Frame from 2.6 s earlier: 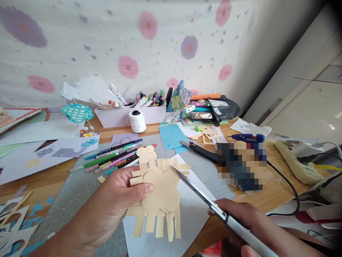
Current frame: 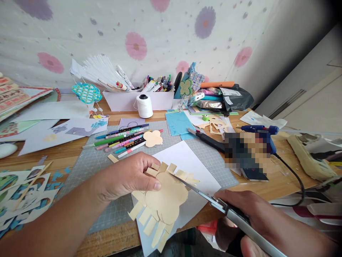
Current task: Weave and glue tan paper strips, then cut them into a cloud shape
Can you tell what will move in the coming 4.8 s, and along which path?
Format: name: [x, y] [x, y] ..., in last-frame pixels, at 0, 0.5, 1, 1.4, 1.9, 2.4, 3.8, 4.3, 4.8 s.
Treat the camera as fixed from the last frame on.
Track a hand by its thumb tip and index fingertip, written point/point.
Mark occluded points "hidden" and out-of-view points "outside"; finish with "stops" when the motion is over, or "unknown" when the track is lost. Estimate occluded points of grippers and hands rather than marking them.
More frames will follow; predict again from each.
large silver scissors: [219, 205] [217, 206] [213, 206] [210, 204] [208, 201] [205, 200] [241, 142] [239, 142] [243, 168]
woven tan paper piece with cloud template: [163, 198] [164, 201] [163, 207] [164, 210] [164, 210] [165, 211] [207, 157] [206, 150] [190, 138]
left hand: [165, 189]/[168, 186] [164, 193]/[164, 191] [162, 197]/[163, 196] [162, 201]/[160, 200] [163, 202]/[166, 199] [163, 203]/[163, 198] [204, 138]/[198, 135] [216, 158]/[209, 155] [202, 146]/[196, 143]
right hand: outside/[227, 231] outside/[228, 233] [221, 240]/[223, 230] [218, 244]/[222, 229] [214, 240]/[219, 226] [210, 239]/[213, 222] [230, 165]/[224, 145] [224, 159]/[222, 143] [258, 187]/[225, 170]

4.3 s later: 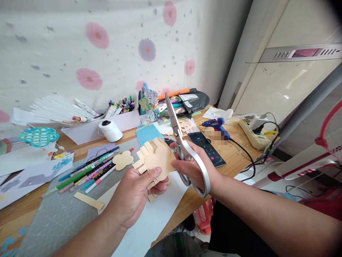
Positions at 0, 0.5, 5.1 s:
large silver scissors: [182, 145] [178, 168] [200, 181]
woven tan paper piece with cloud template: [157, 161] [139, 156] [130, 153]
left hand: [164, 166]/[164, 163] [148, 160]/[147, 157] [134, 164]/[136, 160]
right hand: [171, 163]/[171, 150] [180, 182]/[172, 173] [201, 206]/[189, 189]

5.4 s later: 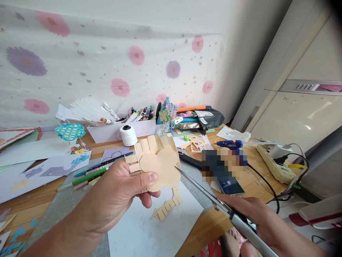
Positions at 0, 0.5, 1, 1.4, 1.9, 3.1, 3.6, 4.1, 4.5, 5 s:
large silver scissors: [223, 208] [221, 207] [219, 209] [220, 208] [222, 206] [231, 224] [235, 230] [240, 235] [243, 240] [228, 216]
woven tan paper piece with cloud template: [159, 165] [158, 164] [158, 164] [157, 163] [159, 164] [160, 179] [172, 207] [169, 215] [167, 208] [159, 189]
left hand: [162, 177]/[163, 172] [163, 176]/[162, 171] [161, 177]/[161, 173] [161, 173]/[160, 168] [164, 175]/[163, 176] [155, 191]/[154, 194] [163, 223]/[161, 231] [159, 230]/[162, 234] [156, 224]/[159, 228] [149, 205]/[151, 204]
right hand: [239, 256]/[216, 203] outside/[211, 205] outside/[213, 213] outside/[216, 204] [233, 246]/[216, 201] outside/[221, 230] unknown

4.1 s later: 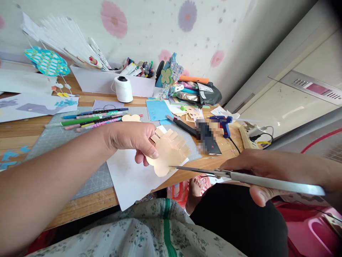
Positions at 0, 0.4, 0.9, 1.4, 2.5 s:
large silver scissors: [218, 167] [220, 170] [212, 158] [188, 112] [194, 107]
woven tan paper piece with cloud template: [167, 151] [165, 148] [159, 134] [154, 124] [150, 124]
left hand: [158, 159]/[160, 163] [155, 157]/[157, 160] [149, 143]/[151, 144] [158, 130]/[156, 127] [154, 132]/[152, 130]

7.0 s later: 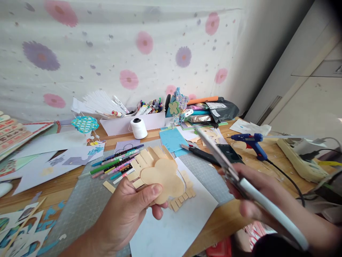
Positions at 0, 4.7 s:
woven tan paper piece with cloud template: [158, 176] [164, 211]
left hand: [164, 185]/[163, 179] [156, 230]/[160, 228]

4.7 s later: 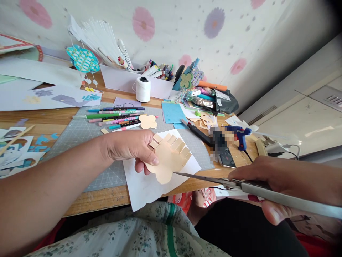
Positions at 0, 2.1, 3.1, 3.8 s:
large silver scissors: hidden [232, 166] [203, 146] [198, 147]
woven tan paper piece with cloud template: [167, 157] [165, 132] [159, 116] [160, 118]
left hand: [158, 167]/[161, 168] [163, 143]/[161, 145] [169, 125]/[162, 124] [168, 132]/[168, 129]

